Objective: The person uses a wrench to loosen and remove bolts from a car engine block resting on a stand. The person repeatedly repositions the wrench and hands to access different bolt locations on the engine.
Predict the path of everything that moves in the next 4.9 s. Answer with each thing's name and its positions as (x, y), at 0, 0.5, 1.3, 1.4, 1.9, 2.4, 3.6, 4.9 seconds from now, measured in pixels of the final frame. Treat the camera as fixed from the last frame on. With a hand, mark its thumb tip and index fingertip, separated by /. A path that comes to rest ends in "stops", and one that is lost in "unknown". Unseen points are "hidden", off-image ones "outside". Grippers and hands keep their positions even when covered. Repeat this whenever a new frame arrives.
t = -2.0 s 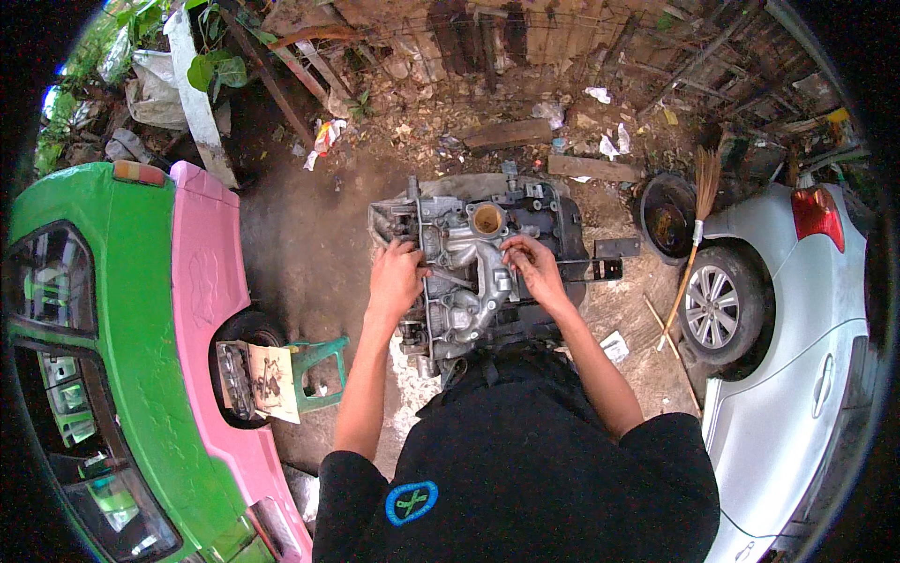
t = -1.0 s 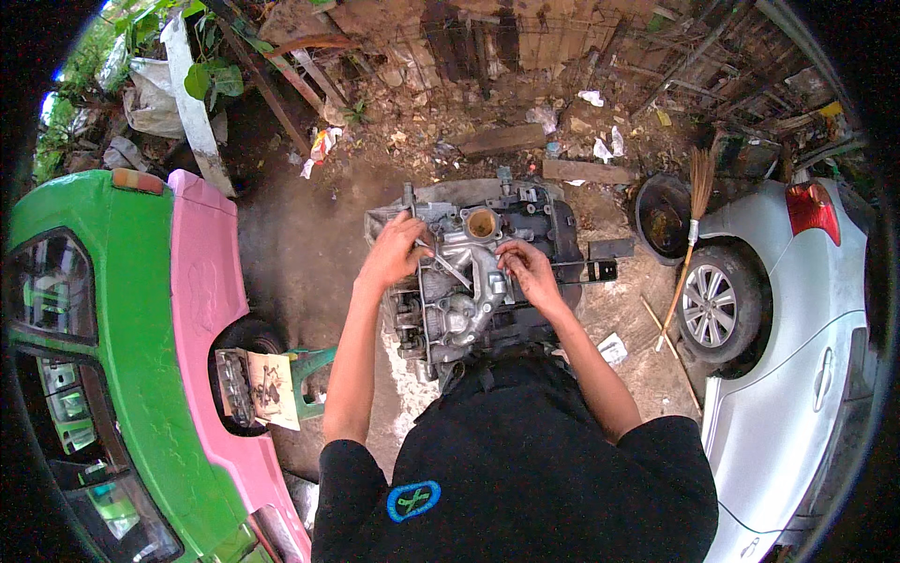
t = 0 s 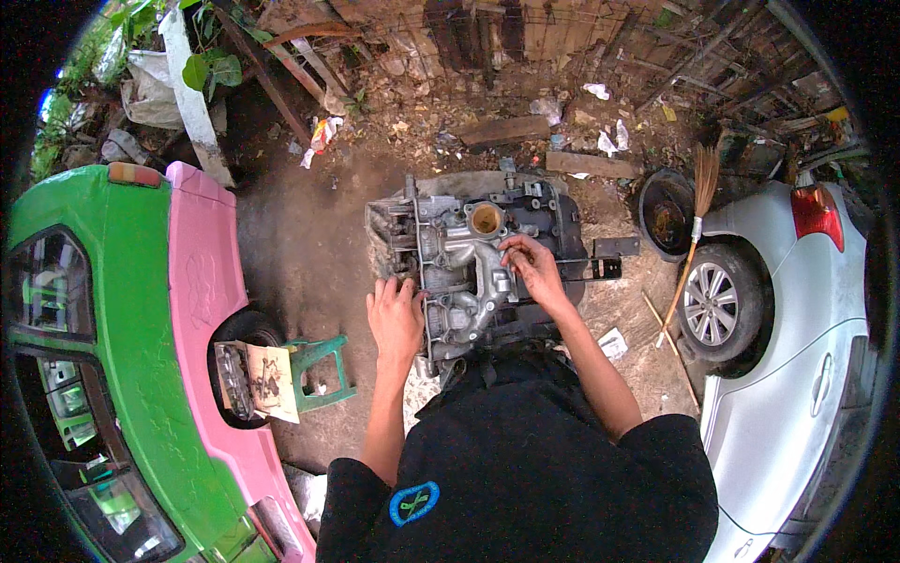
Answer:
silver ring wrench: (427, 294) (432, 296) (427, 276) (427, 272) (429, 260) (438, 253) (434, 289) (410, 252)
left hand: (421, 294)/(410, 285) (427, 296)/(419, 289) (424, 276)/(411, 264) (421, 270)/(408, 261) (431, 258)/(420, 260) (434, 244)/(430, 248) (431, 283)/(428, 287) (401, 243)/(399, 246)
right hand: (510, 250)/(502, 250) (510, 250)/(500, 251) (475, 281)/(474, 281) (473, 284)/(473, 283) (469, 274)/(465, 270) (508, 260)/(502, 253) (501, 263)/(495, 257) (500, 263)/(494, 257)

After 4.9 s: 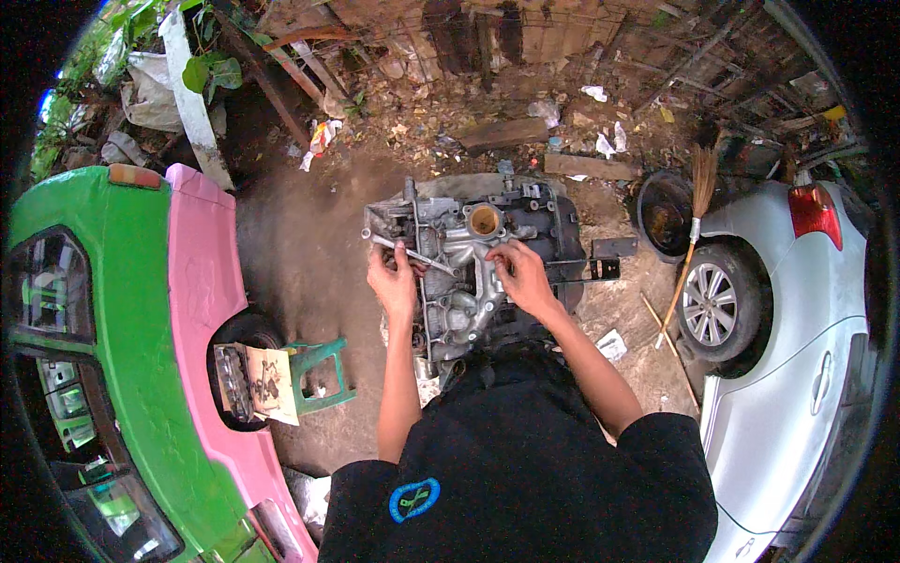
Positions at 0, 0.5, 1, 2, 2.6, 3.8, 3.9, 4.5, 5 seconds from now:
silver ring wrench: (409, 253) (423, 294) (434, 295) (431, 265) (411, 249) (430, 296) stops
left hand: (401, 245)/(398, 248) (418, 287)/(415, 287) (429, 289)/(426, 293) (423, 257)/(417, 262) (395, 235)/(397, 245) (420, 291)/(426, 301) stops

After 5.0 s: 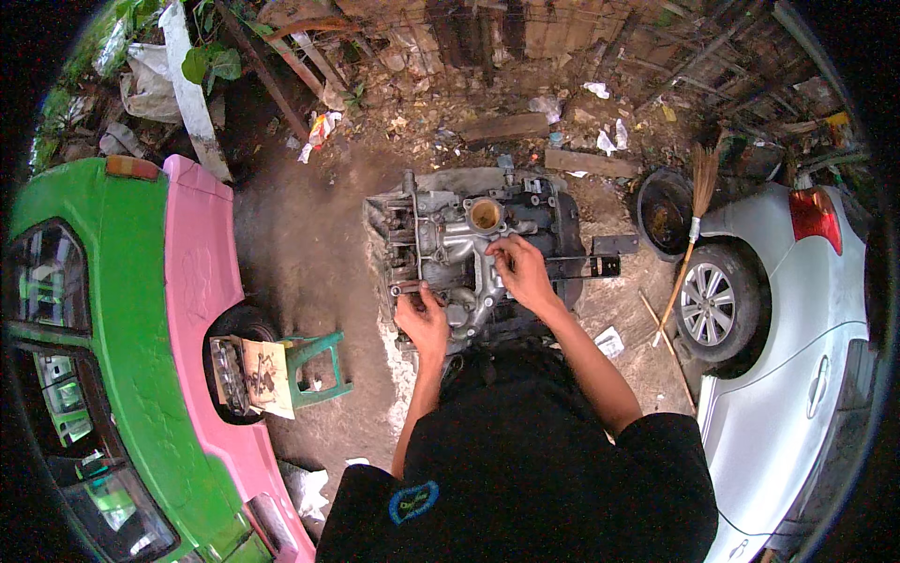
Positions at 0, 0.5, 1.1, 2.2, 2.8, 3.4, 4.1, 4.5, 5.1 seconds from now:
silver ring wrench: (430, 289) (432, 255) (410, 255) (435, 294) (440, 251) (396, 268) (423, 295) (434, 285) (426, 288)
left hand: (422, 285)/(424, 295) (420, 242)/(413, 249) (393, 245)/(396, 256) (428, 293)/(425, 298) (425, 235)/(417, 240) (374, 263)/(386, 272) (412, 287)/(420, 301) (425, 283)/(426, 298) (415, 283)/(414, 289)

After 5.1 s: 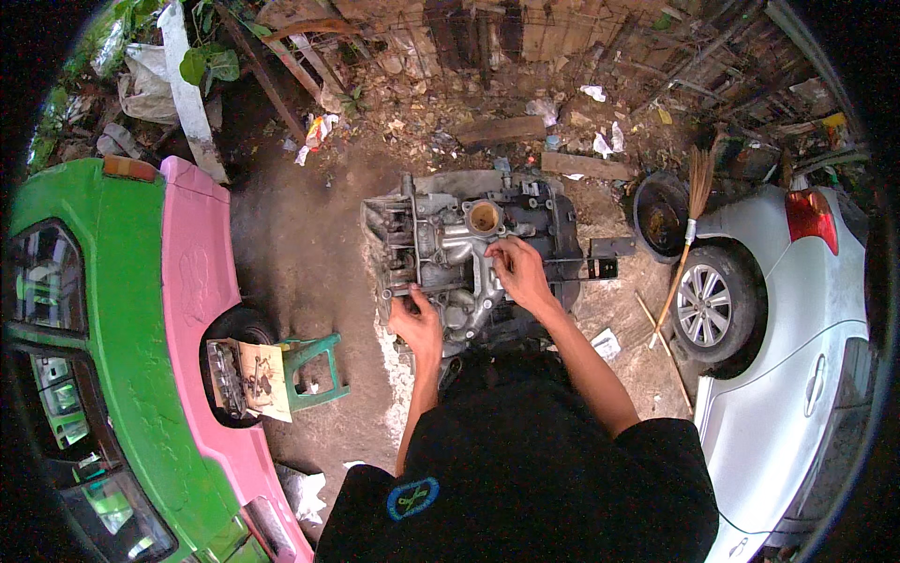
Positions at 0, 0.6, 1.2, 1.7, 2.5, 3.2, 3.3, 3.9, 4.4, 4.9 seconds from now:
silver ring wrench: (425, 290) (435, 251) (417, 289) (432, 294) (427, 270) (419, 253) (422, 267) (436, 294) (430, 288) (437, 251)
left hand: (414, 285)/(413, 291) (420, 230)/(417, 239) (403, 286)/(412, 294) (422, 293)/(422, 295) (411, 258)/(410, 261) (399, 243)/(404, 250) (407, 258)/(411, 265) (424, 293)/(424, 292) (417, 282)/(417, 290) (423, 229)/(417, 234)

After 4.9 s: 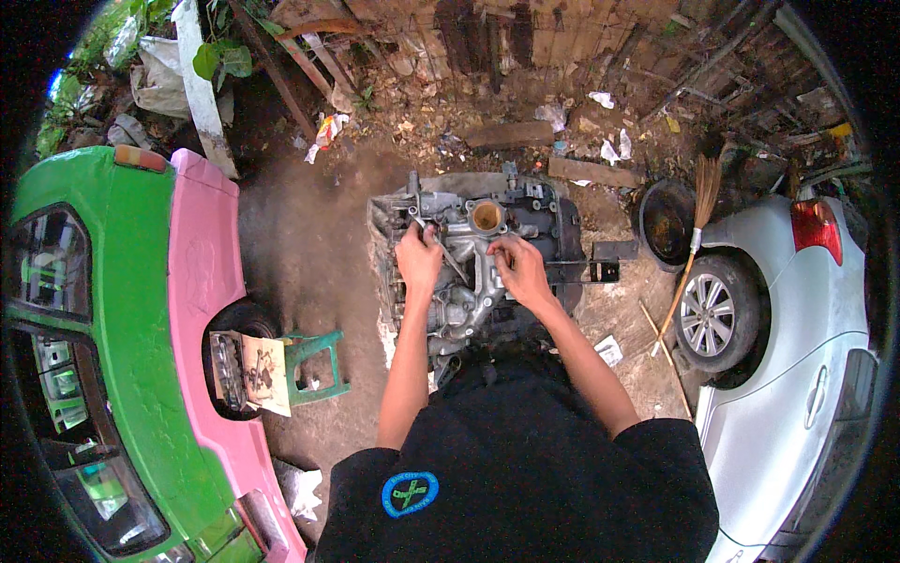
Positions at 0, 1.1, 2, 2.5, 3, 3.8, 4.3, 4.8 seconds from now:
silver ring wrench: (440, 249) (434, 292) (428, 276) (425, 253) (425, 287) (430, 295) (423, 273) (438, 251)
left hand: (427, 227)/(421, 232) (421, 291)/(421, 294) (408, 265)/(407, 270) (397, 230)/(402, 241) (407, 285)/(413, 293) (414, 295)/(414, 299) (402, 265)/(404, 274) (422, 233)/(419, 237)

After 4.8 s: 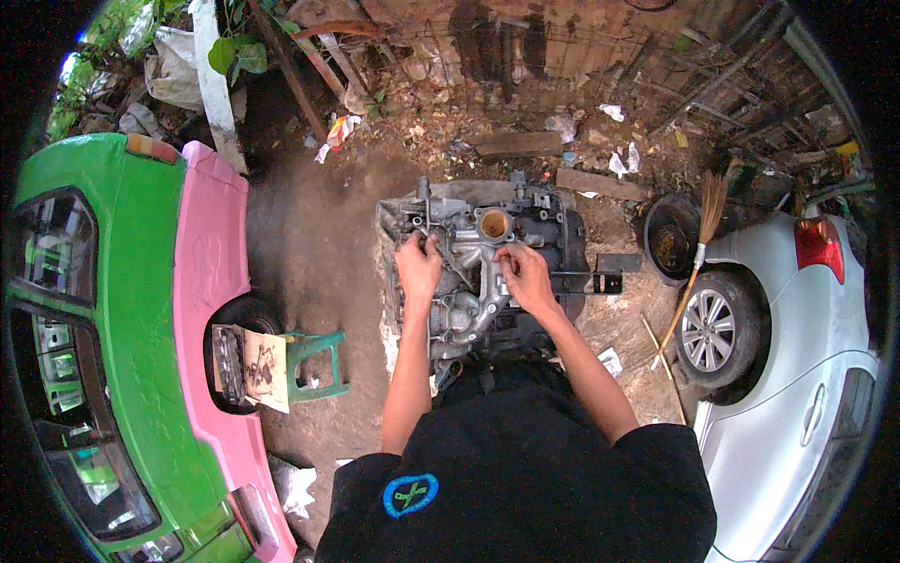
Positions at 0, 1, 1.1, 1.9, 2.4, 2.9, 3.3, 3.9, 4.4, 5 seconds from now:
silver ring wrench: (444, 256) (435, 292) (434, 292) (431, 288) (433, 279) (433, 293) (431, 274) (427, 263) (438, 286) (442, 282)
left hand: (430, 237)/(426, 242) (417, 288)/(420, 292) (416, 288)/(417, 292) (412, 283)/(412, 287) (413, 270)/(414, 279) (416, 291)/(417, 294) (412, 264)/(408, 271) (407, 255)/(410, 268) (424, 281)/(424, 286) (426, 275)/(424, 278)

